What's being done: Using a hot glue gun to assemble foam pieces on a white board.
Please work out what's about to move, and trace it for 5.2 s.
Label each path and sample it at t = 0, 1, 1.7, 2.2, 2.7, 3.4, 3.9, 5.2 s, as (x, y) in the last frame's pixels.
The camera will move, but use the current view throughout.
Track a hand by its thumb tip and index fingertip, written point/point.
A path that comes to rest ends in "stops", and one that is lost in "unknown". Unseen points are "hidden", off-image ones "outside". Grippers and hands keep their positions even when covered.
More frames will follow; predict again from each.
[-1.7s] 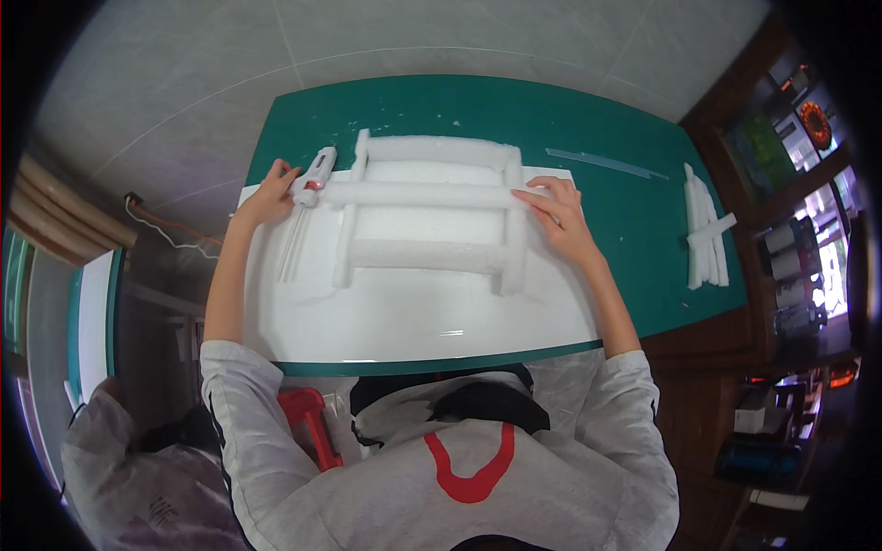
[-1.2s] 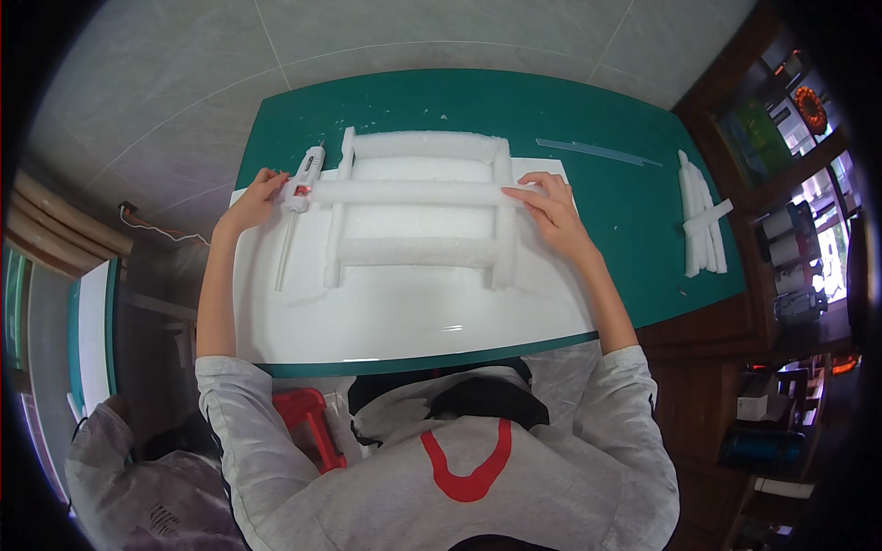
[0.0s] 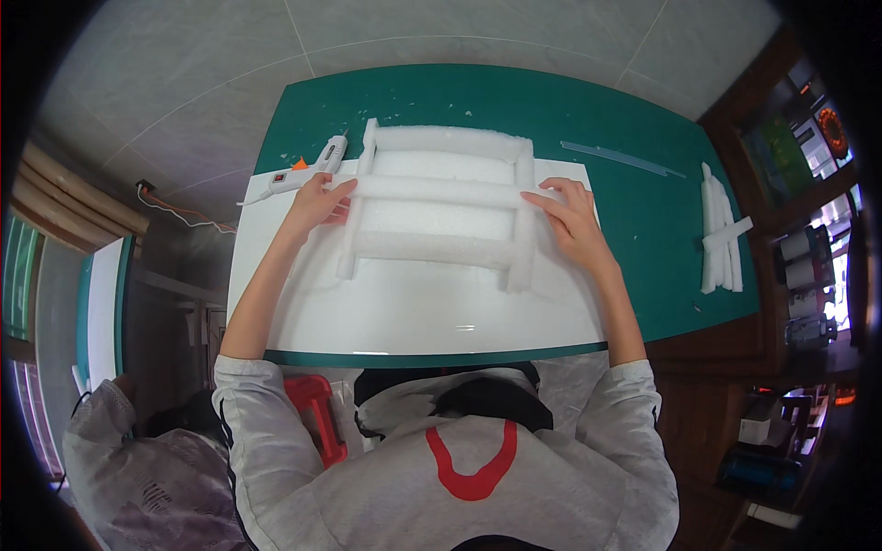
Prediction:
white foam frame with crossbar: (438, 200) (441, 202) (446, 203) (447, 200) (455, 199) (466, 203) stops
left hand: (355, 181)/(332, 181) (357, 179)/(348, 194) (366, 184)/(358, 200) (368, 178)/(363, 194) (381, 187)/(380, 207) (384, 193)/(383, 212) (386, 254)/(384, 261) (353, 240)/(373, 248)
right hand: (556, 215)/(528, 199) (550, 199)/(564, 179) (640, 213)/(655, 195) (553, 261)/(558, 233) (454, 269)/(447, 232) (571, 188)/(550, 183) (566, 187)/(548, 185) (583, 230)/(559, 236)

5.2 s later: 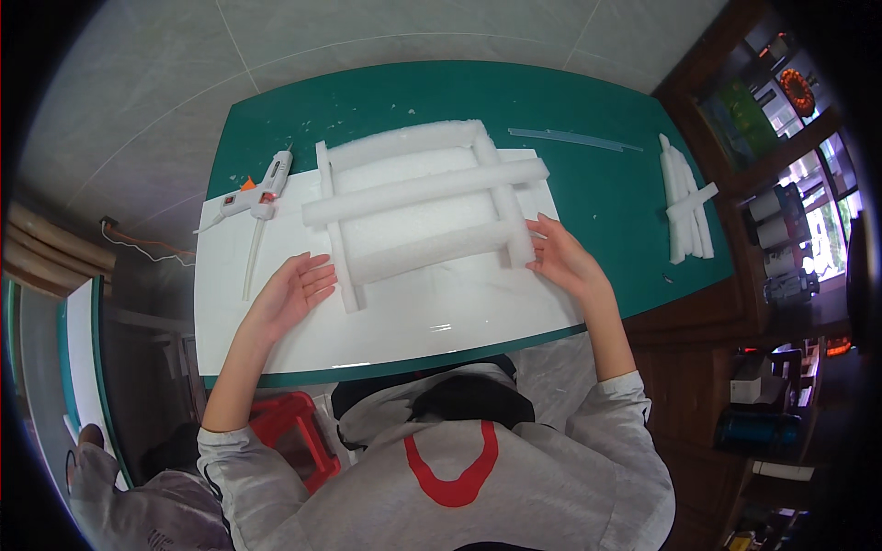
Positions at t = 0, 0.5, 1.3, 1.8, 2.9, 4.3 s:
white foam frame with crossbar: (416, 204) (412, 198) (419, 184) (533, 165) (624, 168) (619, 147)
left hand: (306, 255)/(328, 260) (301, 248)/(329, 258) (323, 240)/(349, 240) (424, 185)/(444, 192) (566, 173)/(569, 178) (566, 198)/(558, 206)
right hand: (538, 216)/(515, 224) (536, 215)/(508, 220) (525, 192)/(496, 197) (617, 212)/(592, 204) (676, 230)/(645, 220) (646, 195)/(631, 191)

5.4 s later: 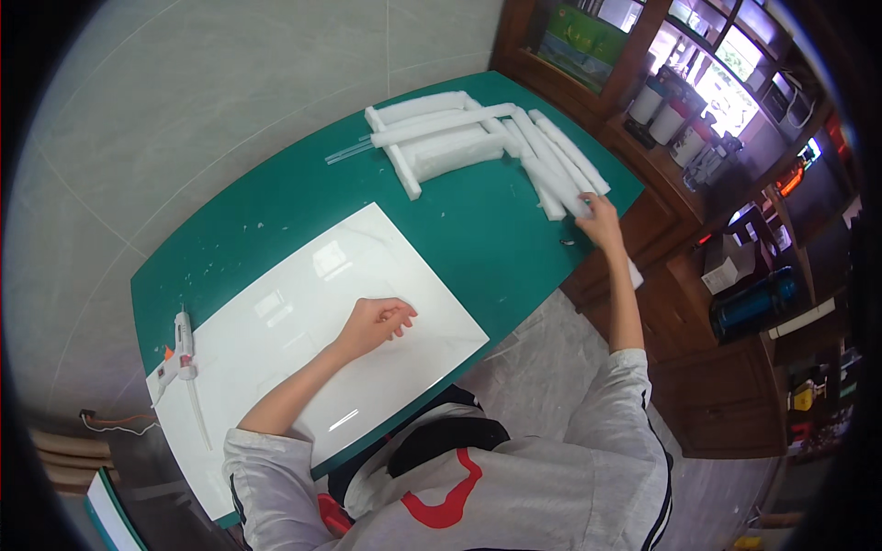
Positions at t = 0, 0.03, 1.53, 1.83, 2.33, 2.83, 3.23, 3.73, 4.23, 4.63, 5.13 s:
bunch of white foam strips: (560, 165) (562, 166) (575, 156) (581, 158) (585, 162) (580, 163) (579, 164) (568, 187) (579, 222) (587, 226) (371, 154)
left hand: (407, 313)/(414, 317) (407, 312)/(414, 317) (407, 324)/(412, 328) (411, 327)/(417, 326) (410, 326)/(416, 326) (412, 320)/(418, 322) (414, 313)/(420, 317) (538, 238)/(532, 216) (573, 249)/(564, 233) (574, 265)/(573, 248) (387, 190)/(373, 169)
right hand: (582, 219)/(584, 194) (587, 220)/(590, 196) (569, 180)/(596, 153) (575, 181)/(601, 159) (578, 185)/(599, 165) (577, 182)/(596, 157) (576, 189)/(595, 159) (569, 215)/(590, 183) (591, 235)/(600, 224) (602, 250)/(601, 235) (376, 167)/(385, 130)

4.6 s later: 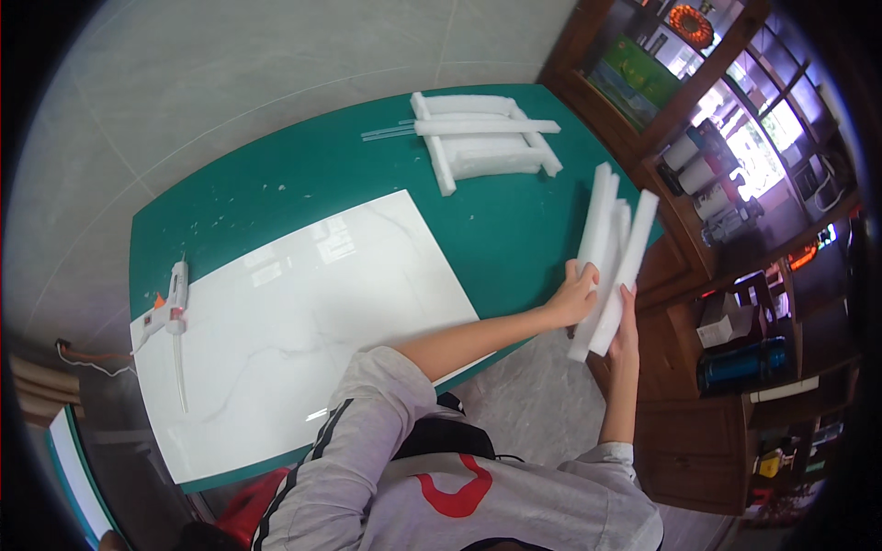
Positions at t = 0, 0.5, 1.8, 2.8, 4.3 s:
white hot glue gun: (174, 310) (174, 310) (174, 310) (174, 310) (294, 197)
bunch of white foam strips: (609, 259) (421, 138) (380, 143) stops
left hand: (589, 294)/(592, 277) (427, 179)/(417, 155) (357, 275)/(343, 234) (316, 404)/(318, 372) (273, 226)/(262, 217)
right hand: (620, 286)/(620, 270) (427, 153)/(440, 119) (347, 178)/(339, 147) (395, 245)/(386, 241) (397, 256)/(386, 250)

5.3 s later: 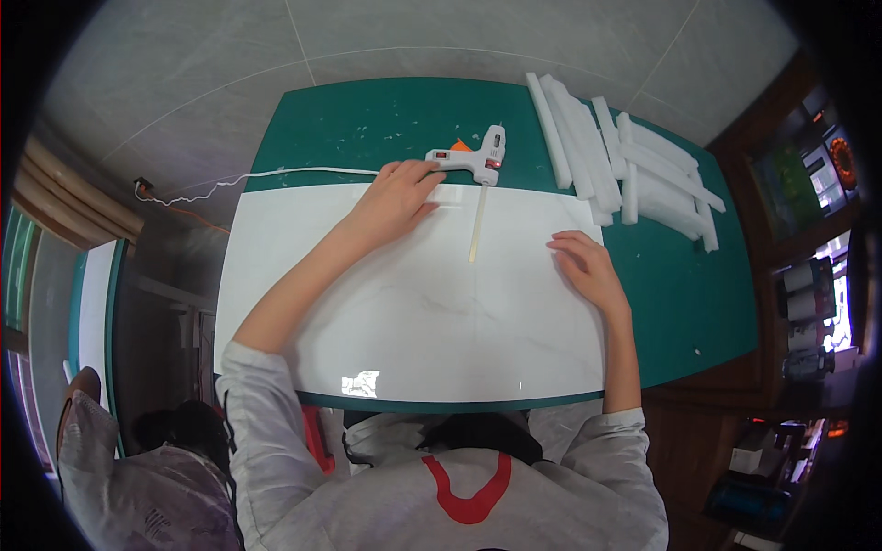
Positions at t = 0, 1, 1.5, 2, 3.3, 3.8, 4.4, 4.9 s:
left hand: (431, 209)/(442, 177) (377, 286)/(382, 245) unknown

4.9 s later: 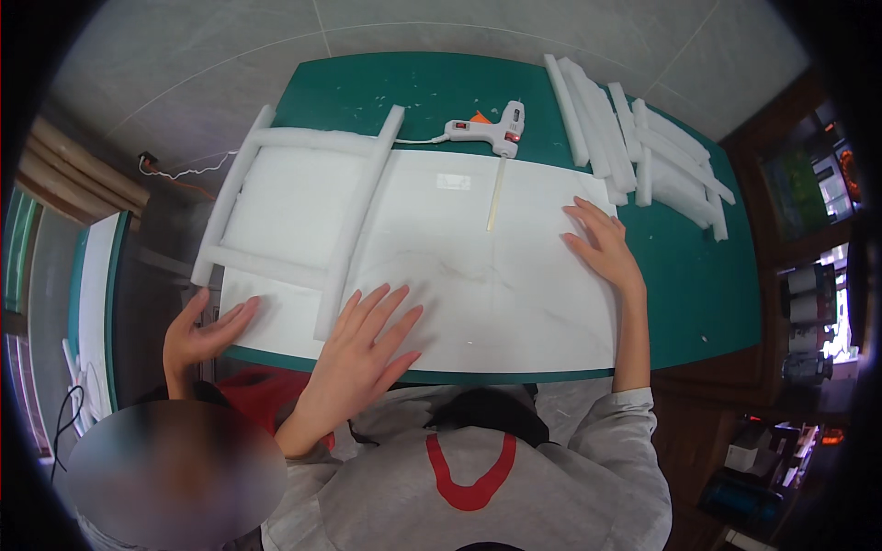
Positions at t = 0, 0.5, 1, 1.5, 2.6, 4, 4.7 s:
white hot glue gun: (502, 132) (502, 132) (502, 132) (502, 132) (496, 134) (282, 122) (294, 216)
square white foam frame: (296, 209) (296, 209) (296, 209) (314, 226) (591, 307) (468, 215) (468, 215)
long white foam strip: (568, 109) (568, 109) (568, 109) (568, 109) (568, 109) (564, 103) (593, 124)
left hand: (412, 356)/(418, 311) (363, 322)/(359, 276) (191, 191)/(196, 188) (214, 198)/(243, 207) (457, 151)/(473, 116) (293, 162)/(299, 135) (300, 249)/(297, 234)
right hand: (568, 241)/(570, 212) (576, 229)/(575, 206) (443, 262)/(429, 221) (383, 239)/(378, 244) (644, 352)/(633, 341) (569, 150)/(582, 140) (598, 203)/(600, 196)

